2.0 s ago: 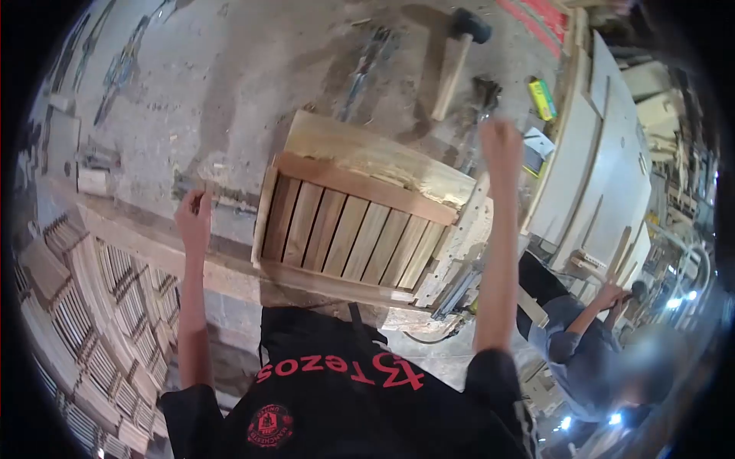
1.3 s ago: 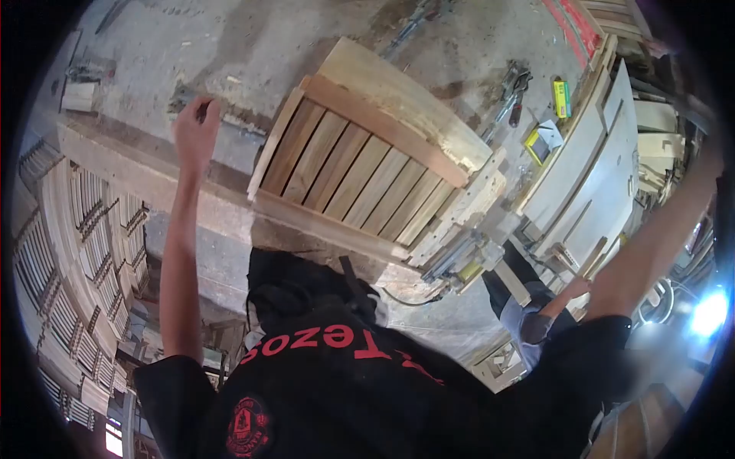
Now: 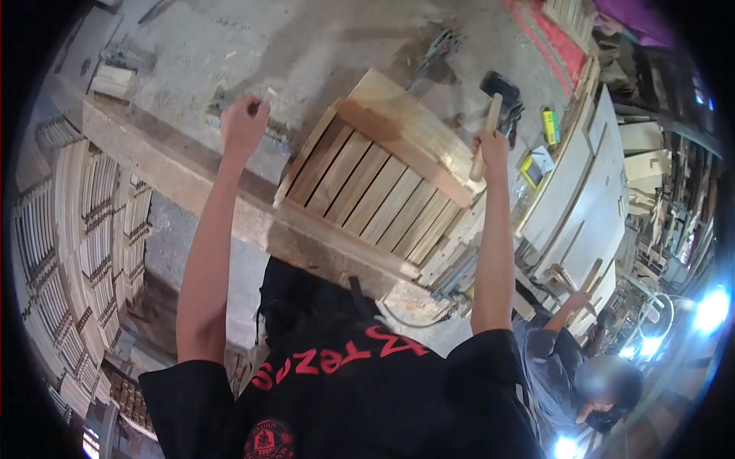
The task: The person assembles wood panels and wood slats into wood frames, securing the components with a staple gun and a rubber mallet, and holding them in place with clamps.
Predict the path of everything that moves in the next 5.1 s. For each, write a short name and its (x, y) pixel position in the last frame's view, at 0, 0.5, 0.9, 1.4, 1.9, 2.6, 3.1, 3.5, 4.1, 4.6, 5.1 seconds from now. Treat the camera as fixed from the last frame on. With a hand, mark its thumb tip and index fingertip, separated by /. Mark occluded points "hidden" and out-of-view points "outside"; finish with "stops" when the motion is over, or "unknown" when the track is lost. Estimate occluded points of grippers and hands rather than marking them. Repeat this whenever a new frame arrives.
slatted wooden panel: (377, 189) (377, 189) (377, 189) (377, 189) (377, 189) (386, 194) (457, 280) (495, 342) (441, 387) (463, 384) (554, 339)
black rubber mallet: (494, 112) (493, 77) stops
short wooden spacer block: (304, 155) (304, 155) (304, 155) (304, 155) (308, 142) (283, 152) stops
red-handled toggle clamp: (247, 122) (246, 119) (217, 108) stops
dark-handled toggle clamp: (512, 120) (512, 120) (512, 120) (517, 122) (537, 128) stops
left hand: (264, 105)/(261, 105) (277, 121)/(272, 122) (244, 156)/(215, 149) (298, 176)/(290, 176) (304, 181)/(288, 166) (337, 178)/(304, 157) (437, 257)/(450, 268) (390, 262)/(394, 248) (188, 396)/(204, 331) unknown
right hand: (476, 130)/(476, 133) (465, 57)/(445, 51) (517, 121)/(506, 121) (522, 136)/(509, 133) unknown

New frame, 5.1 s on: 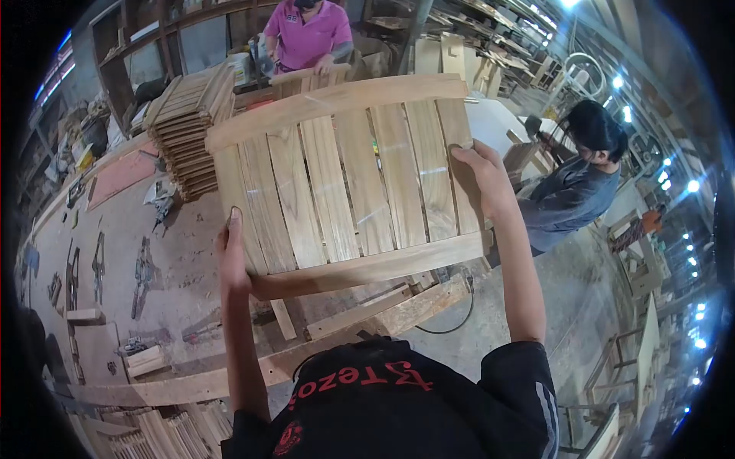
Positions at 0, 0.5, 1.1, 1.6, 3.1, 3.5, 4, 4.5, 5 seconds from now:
slatted wooden panel: (350, 186) (357, 173) (377, 142) (384, 139) (393, 235) (394, 241) (405, 226) (388, 225) (360, 213)
short wooden spacer block: (283, 319) (283, 319) (283, 319) (283, 319) (283, 319) (283, 319) (283, 319) (287, 303) (273, 297)
left hand: (233, 212)/(250, 213) (247, 203)/(267, 203) (185, 206)/(193, 192) (174, 210)/(174, 193) (333, 284)/(294, 224) (335, 286)/(309, 246) (372, 257)/(371, 258) (305, 294)/(293, 310) (292, 294)/(277, 299)
right hand: (456, 150)/(448, 146) (458, 138)/(446, 136) (503, 132)/(483, 119) (520, 150)/(504, 136) (483, 220)/(478, 220) (471, 225)/(468, 223) (417, 202)/(418, 192) (393, 195)/(393, 189) (351, 220)/(352, 205)

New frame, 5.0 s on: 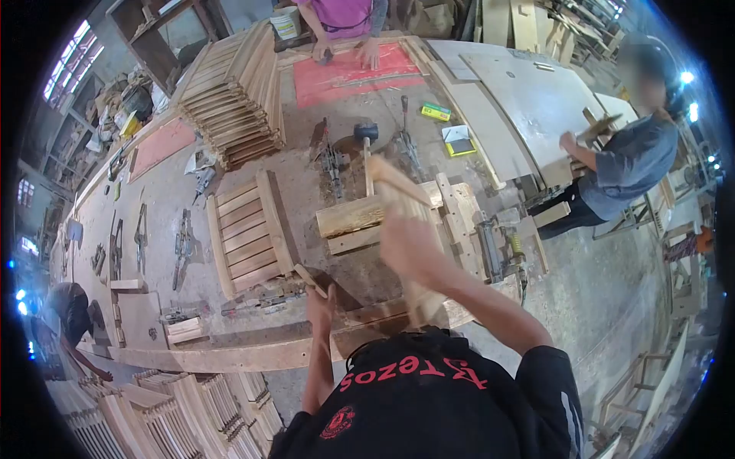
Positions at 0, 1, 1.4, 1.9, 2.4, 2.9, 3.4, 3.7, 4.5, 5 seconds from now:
slatted wooden panel: (408, 229) (405, 213) (386, 226) (375, 253) (363, 251) (356, 251) (357, 257) (366, 268) stops
red-handled toggle clamp: (332, 166) (332, 166) (332, 166) (332, 166) (332, 166) (334, 163) (337, 162) (328, 169) (350, 150) (329, 179)
left hand: (331, 286)/(316, 288) (372, 274)/(373, 267) (333, 251)/(313, 237) (351, 261)/(328, 258) (366, 263)/(345, 262) (343, 264)/(326, 266) (351, 272)/(329, 270) (358, 274)/(340, 270) stops
right hand: (396, 235)/(400, 213) (486, 218)/(469, 219) (382, 184)/(392, 176) (361, 222)/(365, 216) (322, 116)/(328, 114) (319, 118)/(329, 116) (316, 119)/(324, 118) (316, 101)/(321, 113) (318, 95)/(325, 92) (318, 162)/(322, 167)

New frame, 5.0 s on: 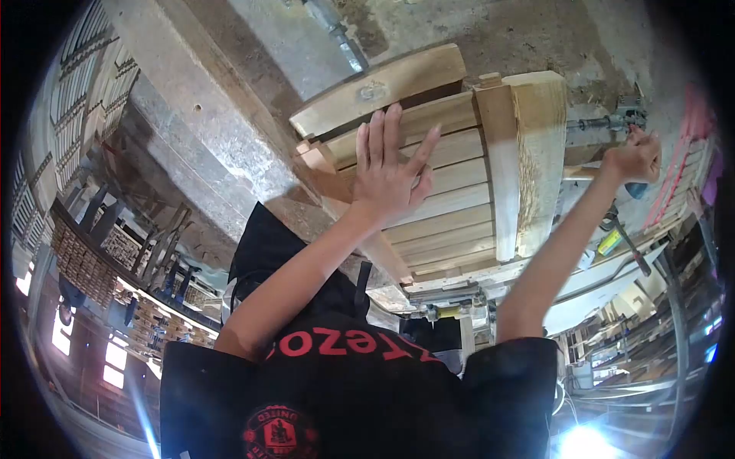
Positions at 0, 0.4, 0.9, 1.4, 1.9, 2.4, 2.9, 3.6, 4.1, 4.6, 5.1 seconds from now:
slatted wooden panel: (431, 189) (426, 200) (445, 203) (453, 245) (452, 424) outside outside hidden hidden hidden hidden
red-handled toggle clamp: (614, 123) (619, 123) (619, 114) (631, 123) stops
left hand: (427, 172)/(437, 131) (428, 172)/(437, 132) (430, 173)/(441, 132) (453, 180)/(433, 132) (493, 433)/(480, 418) (435, 450)/(457, 420) unknown

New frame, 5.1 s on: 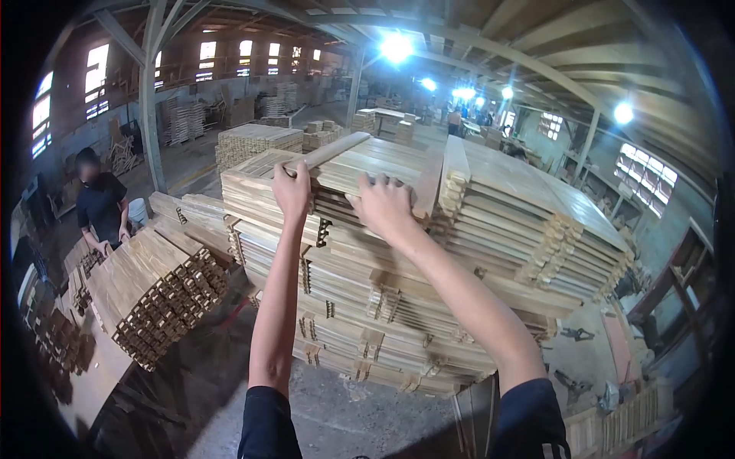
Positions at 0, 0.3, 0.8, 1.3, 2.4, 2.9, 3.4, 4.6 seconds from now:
slatted wooden panel: (370, 166) (369, 163) (384, 162) hidden hidden hidden hidden hidden
slatted wooden panel: (573, 441) (573, 441) (573, 441) (573, 441) (575, 441) (592, 456) outside outside
left hand: (302, 160)/(288, 163) (316, 158)/(300, 160) (321, 158)/(308, 157) (358, 330)/(350, 319) outside outside outside outside
right hand: (353, 194)/(370, 173) (356, 187)/(379, 174) (359, 186)/(380, 181) outside unknown

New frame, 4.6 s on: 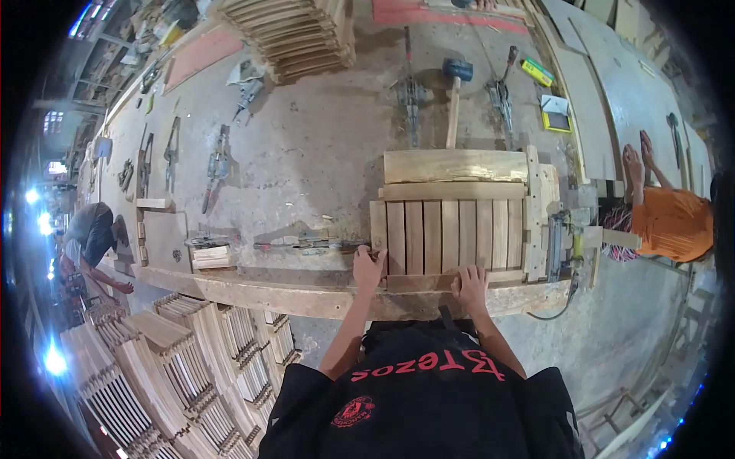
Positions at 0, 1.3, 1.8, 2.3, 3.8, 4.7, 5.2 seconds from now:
slatted wooden panel: (454, 235) (452, 236) (456, 234) (456, 235) (464, 218) stops
red-handled toggle clamp: (304, 241) (311, 243) (338, 239) (340, 235) hidden (389, 163) hidden
left hand: (387, 253)/(368, 249) (258, 231)/(260, 235) (302, 236)/(309, 251) (350, 241)/(340, 248) (410, 92)/(412, 96) (506, 137)/(493, 143) (425, 76)/(417, 81)
right hand: (457, 280)/(462, 271) (458, 280)/(463, 268) (459, 281)/(467, 270) (462, 276)/(469, 268) (506, 110)/(511, 123) (499, 30)/(500, 38) (513, 86)/(515, 93)

